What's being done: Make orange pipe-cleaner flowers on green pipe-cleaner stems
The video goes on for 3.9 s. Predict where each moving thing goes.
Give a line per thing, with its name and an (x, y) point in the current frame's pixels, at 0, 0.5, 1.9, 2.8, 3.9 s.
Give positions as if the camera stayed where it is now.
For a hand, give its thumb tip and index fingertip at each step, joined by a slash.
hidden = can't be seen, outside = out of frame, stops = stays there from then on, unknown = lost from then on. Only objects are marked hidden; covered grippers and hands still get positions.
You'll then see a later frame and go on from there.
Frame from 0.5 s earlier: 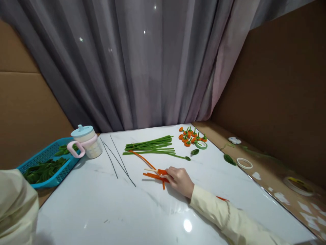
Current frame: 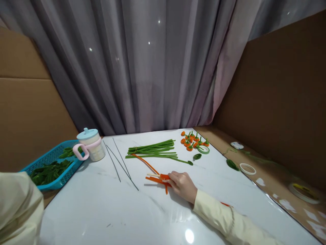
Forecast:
wooden sticks wrapped with orange pipe cleaner: (164, 177) (162, 182) (161, 182) (162, 183) (162, 186)
right hand: (167, 177)/(169, 183) (165, 183)/(167, 189) (164, 184)/(164, 187) (162, 185)/(161, 185) (164, 184)/(166, 191)

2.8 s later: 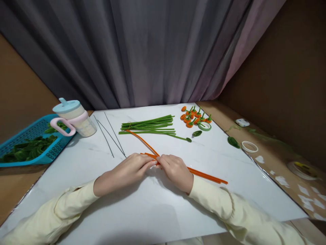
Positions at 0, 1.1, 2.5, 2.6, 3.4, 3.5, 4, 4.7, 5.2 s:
wooden sticks wrapped with orange pipe cleaner: (157, 162) (157, 166) (148, 167) (146, 169) (150, 175) (150, 174) (152, 178) (152, 177) (152, 171)
pair of long orange pipe cleaners: (192, 171) (192, 171) (192, 171) (192, 171) (174, 168) (159, 146) (175, 168) stops
curved orange pipe cleaner: (146, 144) (146, 144) (146, 144) (146, 144) (146, 144) (143, 138) (149, 135) stops
left hand: (157, 163)/(155, 172) (160, 165)/(149, 171) (147, 170)/(150, 168) (144, 173)/(146, 166) (149, 203)/(150, 177) (150, 202)/(150, 176) (150, 209)/(154, 184) (145, 195)/(150, 173) (155, 186)/(152, 163)
right hand: (157, 164)/(156, 163) (160, 163)/(161, 169) (153, 172)/(149, 168) (151, 172)/(145, 166) (160, 167)/(148, 158) (166, 159)/(153, 150) (159, 195)/(153, 173) (154, 200)/(155, 172) (150, 195)/(155, 164)

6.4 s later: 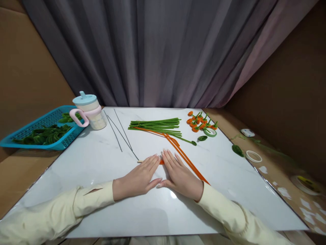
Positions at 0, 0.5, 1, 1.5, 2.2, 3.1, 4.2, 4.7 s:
wooden sticks wrapped with orange pipe cleaner: (161, 162) (161, 158) (160, 156) (161, 155) (159, 153) (160, 151) (154, 162) (152, 163)
left hand: (161, 181)/(162, 161) (164, 176)/(161, 155) (164, 169)/(161, 148) (165, 166)/(161, 146) (163, 162)/(158, 143) (155, 153)/(159, 149) (165, 155)/(156, 165) (165, 155)/(157, 165)
right hand: (157, 184)/(161, 156) (158, 181)/(161, 155) (158, 176)/(159, 149) (157, 173)/(160, 147) (156, 164)/(160, 144) (168, 151)/(163, 152) (167, 158)/(162, 162) (171, 155)/(166, 159)

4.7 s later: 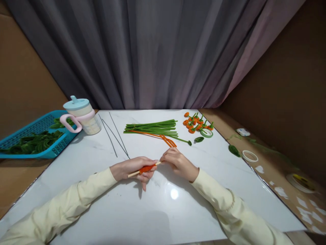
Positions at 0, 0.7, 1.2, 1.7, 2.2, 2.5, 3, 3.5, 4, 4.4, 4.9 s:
wooden sticks wrapped with orange pipe cleaner: (147, 169) (157, 155) (158, 159) (159, 160) (157, 162) (156, 165) (156, 165) (156, 162) (156, 163) (157, 162) (151, 150)
left hand: (160, 160)/(152, 171) (153, 155)/(152, 157) (156, 159)/(151, 162) (158, 159)/(152, 163) (157, 162)/(152, 167) (158, 164)/(153, 169) (157, 164)/(152, 170) (150, 161)/(154, 158) (144, 164)/(147, 169) (144, 162)/(147, 167) (144, 152)/(140, 158)
right hand: (166, 160)/(161, 164) (162, 162)/(161, 156) (165, 158)/(163, 162) (159, 163)/(164, 164) (159, 163)/(163, 167) (159, 164)/(161, 169) (159, 165)/(160, 170) (157, 165)/(161, 167) (156, 166)/(160, 168) (156, 167)/(159, 165) (170, 164)/(163, 152)

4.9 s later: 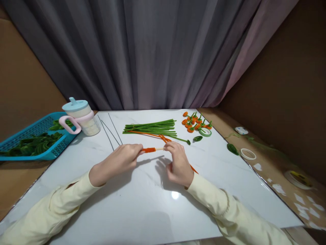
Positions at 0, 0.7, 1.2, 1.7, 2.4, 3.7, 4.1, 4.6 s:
wooden sticks wrapped with orange pipe cleaner: (150, 150) (148, 150) (148, 151) (149, 154) (154, 163) (158, 161) stops
left hand: (142, 152)/(139, 158) (140, 151)/(137, 157) (138, 152)/(137, 157) (140, 154)/(136, 160) (148, 161)/(146, 167) (153, 161)/(151, 165) stops
right hand: (169, 163)/(162, 152) (173, 160)/(170, 168) (162, 157)/(171, 167) (165, 157)/(169, 167) (212, 108)/(215, 116) (208, 123)/(209, 122) (203, 119)/(203, 121) unknown

